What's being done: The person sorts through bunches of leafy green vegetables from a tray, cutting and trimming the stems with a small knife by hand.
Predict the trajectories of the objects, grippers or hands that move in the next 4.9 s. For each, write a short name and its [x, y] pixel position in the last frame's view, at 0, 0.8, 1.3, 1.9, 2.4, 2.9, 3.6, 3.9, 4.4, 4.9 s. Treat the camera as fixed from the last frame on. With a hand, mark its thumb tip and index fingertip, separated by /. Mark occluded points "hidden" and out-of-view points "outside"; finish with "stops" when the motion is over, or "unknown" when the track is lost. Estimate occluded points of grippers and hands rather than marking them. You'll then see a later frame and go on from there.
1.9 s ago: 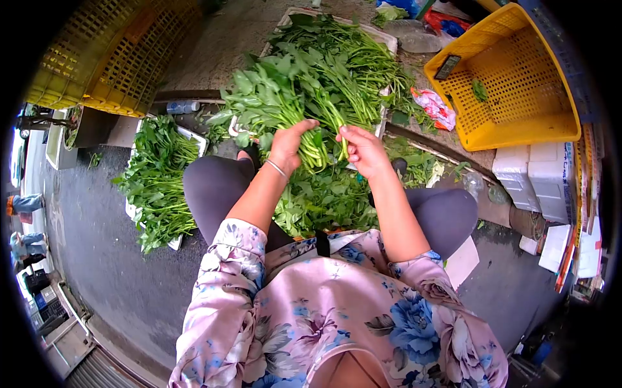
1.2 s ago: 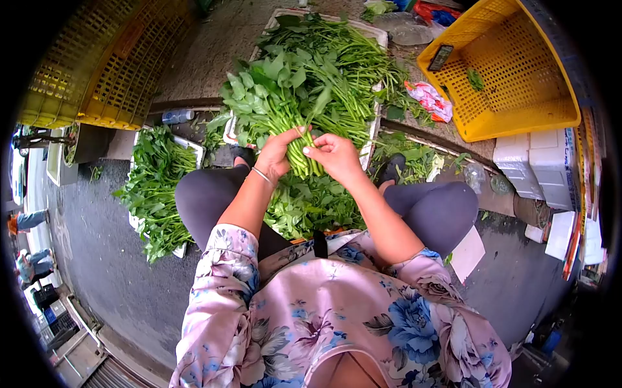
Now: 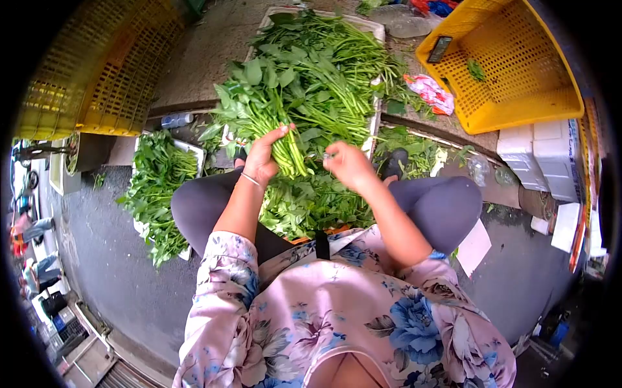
large bunch of leafy greens: [262, 116] [263, 112] [264, 114] [261, 117] [264, 114] [256, 117] [214, 114] [224, 110] [250, 113] [262, 116]
left hand: [285, 128]/[292, 126] [284, 131]/[289, 130] [278, 125]/[285, 126] [280, 129]/[283, 131] [288, 139]/[289, 134] [278, 133]/[283, 130] [235, 112]/[234, 103] [250, 112]/[254, 101] [290, 110]/[291, 111] [306, 132]/[301, 123]
right hand: [326, 164]/[328, 158] [293, 117]/[297, 121] [294, 159]/[298, 161] [302, 133]/[293, 147] [293, 147]/[298, 151] [310, 138]/[316, 140] [356, 105]/[353, 108] [350, 113]/[349, 114] [319, 130]/[324, 123] [321, 109]/[322, 115]

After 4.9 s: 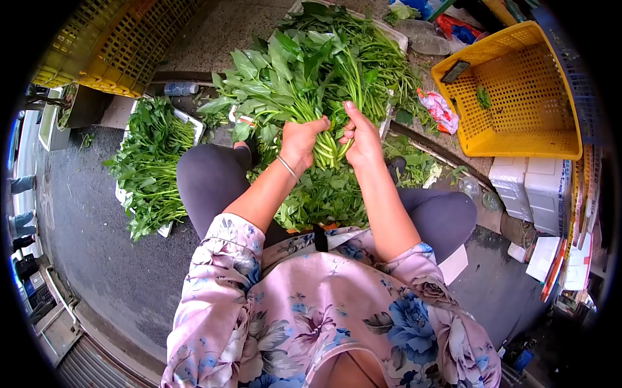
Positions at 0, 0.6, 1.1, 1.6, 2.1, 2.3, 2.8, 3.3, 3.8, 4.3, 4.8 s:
large bunch of leafy greens: [287, 97] [294, 92] [301, 85] [302, 79] [272, 85] [288, 81] [284, 84] [269, 81] [292, 85] [289, 84] [306, 87]
left hand: [329, 123]/[324, 113] [321, 105]/[325, 100] [323, 111]/[324, 109] [331, 122]/[332, 110] [304, 101]/[304, 93] [320, 108]/[318, 99] [311, 109]/[311, 101] [295, 95]/[298, 93] [310, 104]/[316, 101] [311, 107]/[319, 98] [328, 127]/[335, 114]
right hand: [351, 103]/[348, 109] [335, 129]/[337, 117] [346, 146]/[352, 145] [356, 158]/[364, 153] [350, 185]/[361, 180] [337, 131]/[350, 124] [317, 121]/[323, 115] [358, 189]/[369, 170] [336, 160]/[339, 143] [382, 134]/[371, 120] [332, 135]/[324, 138]

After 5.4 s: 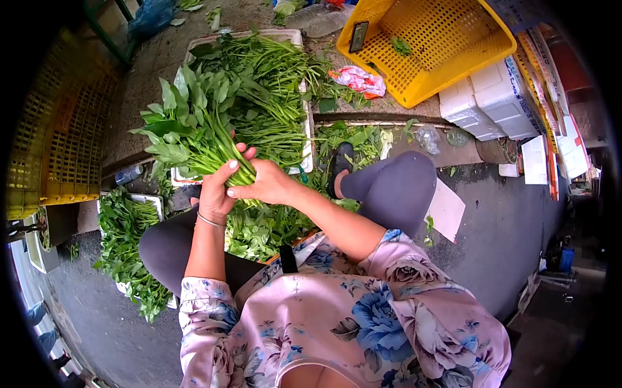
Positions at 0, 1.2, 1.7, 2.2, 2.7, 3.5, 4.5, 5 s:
large bunch of leafy greens: [199, 131] [167, 160] [171, 163] [203, 155] [224, 145] [246, 132] [262, 136] [260, 133]
small green-handled knife: [302, 175] [302, 175] [307, 165] [258, 182] [275, 175] [310, 166] [322, 161] [323, 166]
left hand: [236, 161]/[234, 137] [188, 153]/[191, 142] [197, 148]/[198, 140] [229, 139]/[232, 131] [247, 131]/[249, 124] [277, 109]/[277, 109] [296, 121]/[297, 122] [305, 131]/[305, 127]
right hand: [231, 195]/[234, 171] [295, 173]/[303, 179] [298, 175]/[298, 175] [266, 175]/[262, 161] [291, 166]/[291, 157] [306, 167]/[308, 170] [318, 164]/[321, 162] [317, 168]/[311, 171]

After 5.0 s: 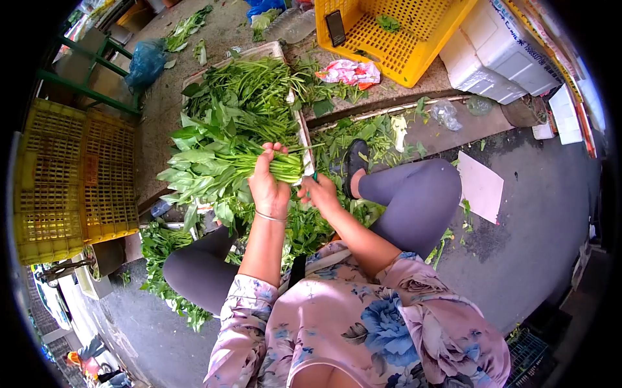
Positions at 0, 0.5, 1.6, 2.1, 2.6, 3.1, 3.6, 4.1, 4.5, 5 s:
large bunch of leafy greens: [228, 165] [208, 172] [207, 184] [212, 180] [209, 178] [197, 170] [146, 225] [138, 261] [123, 337] [157, 306]
small green-handled knife: [314, 175] [307, 186] hidden [308, 174] stops
left hand: [269, 152]/[270, 147] [258, 174]/[259, 166] [250, 183]/[248, 175] [257, 187]/[252, 177] [261, 193]/[258, 181] [263, 192]/[241, 194] [210, 215]/[215, 209] [191, 249]/[192, 230] [162, 304]/[162, 301] [186, 287]/[193, 300]
right hand: [306, 178]/[302, 182] [304, 189]/[313, 191] [266, 174]/[273, 164] [283, 223]/[277, 186] [268, 225]/[264, 202] [268, 202]/[274, 184] [236, 249]/[227, 213] [201, 218]/[198, 195] [190, 283]/[187, 279] [196, 280]/[191, 278]

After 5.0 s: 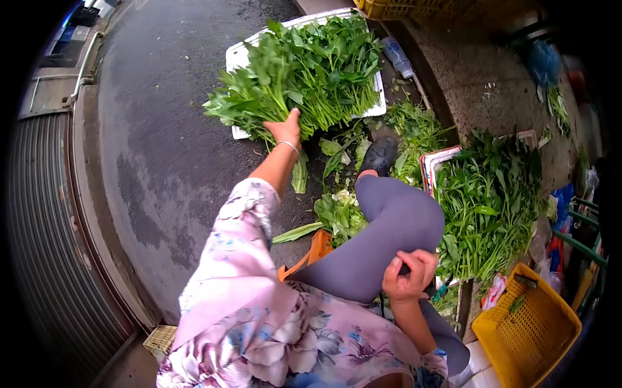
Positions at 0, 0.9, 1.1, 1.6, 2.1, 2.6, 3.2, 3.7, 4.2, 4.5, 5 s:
large bunch of leafy greens: [272, 85] [291, 83] [295, 82] [338, 106] stops
small green-handled knife: [443, 289] [443, 289] [443, 289] [443, 289] [443, 289] [443, 289] [443, 289] [448, 295] [454, 298] stops
white foam tray of loose greens: [486, 204] [486, 204] [486, 204] [486, 204] [486, 204] [486, 204] [486, 204] [488, 210] [494, 219] stops
left hand: [294, 109]/[268, 115] [311, 115]/[292, 119] [307, 113]/[295, 118] [310, 106]/[314, 118] [457, 207]/[455, 198] [429, 197]/[426, 186] [440, 197]/[441, 184] [463, 240]/[472, 227] [452, 257]/[464, 238] [450, 258]/[461, 239] [458, 254]/[463, 244]
right hand: [397, 259]/[402, 253] [393, 256]/[397, 250] [397, 255]/[401, 248] [409, 263]/[417, 263] [403, 301]/[412, 302] [400, 308]/[402, 302] [387, 270]/[388, 260] [433, 285]/[430, 277] [429, 278]/[428, 270] [427, 282]/[427, 279] [485, 256]/[490, 263]

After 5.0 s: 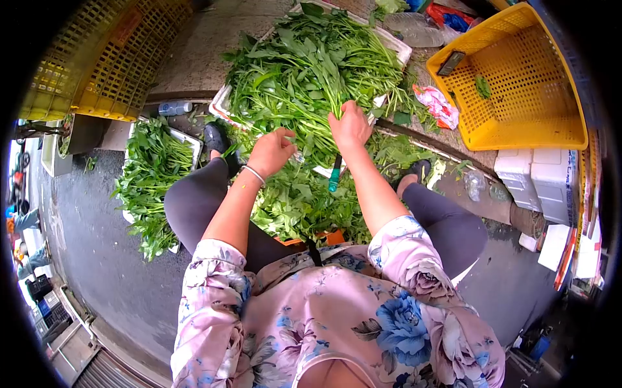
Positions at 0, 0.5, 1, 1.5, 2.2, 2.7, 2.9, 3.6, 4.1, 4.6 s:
small bunch of leafy stems: [332, 87] [311, 97] [290, 108] [300, 103] [288, 108] [288, 110] [285, 110] [288, 105] [289, 105] [287, 113]
left hand: [294, 150]/[292, 138] [299, 124]/[303, 129] [298, 116]/[301, 118] [288, 107]/[301, 115] [296, 119]/[295, 121] [290, 120]/[293, 121] [290, 120]/[293, 121] [297, 111]/[299, 120] [294, 109]/[296, 118] [301, 121]/[295, 122]
right hand: [332, 112]/[348, 108] [320, 125]/[326, 123] [340, 110]/[350, 107] [311, 138]/[315, 130] [304, 106]/[314, 104] [310, 99]/[314, 94] [297, 99]/[308, 95] [302, 125]/[308, 121] [300, 153]/[307, 146] [302, 168]/[310, 165]

